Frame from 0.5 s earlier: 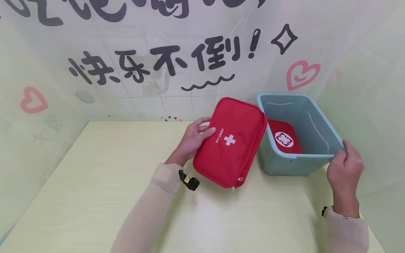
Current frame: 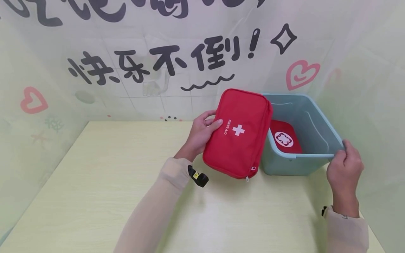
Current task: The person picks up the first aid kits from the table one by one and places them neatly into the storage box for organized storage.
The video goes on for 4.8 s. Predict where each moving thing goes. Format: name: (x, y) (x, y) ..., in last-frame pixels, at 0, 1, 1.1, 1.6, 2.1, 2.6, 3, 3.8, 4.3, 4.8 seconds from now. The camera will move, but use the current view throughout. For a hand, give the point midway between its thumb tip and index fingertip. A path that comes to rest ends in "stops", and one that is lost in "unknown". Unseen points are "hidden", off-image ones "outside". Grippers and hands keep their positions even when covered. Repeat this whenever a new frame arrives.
red first aid pouch with white cross: (239, 133) (265, 117) (268, 116) (279, 113) (286, 112) (289, 116) (295, 118) (293, 123) (295, 131) (291, 131)
left hand: (216, 115) (237, 104) (239, 104) (249, 101) (257, 100) (262, 103) (269, 104) (275, 108) (279, 112) (262, 101)

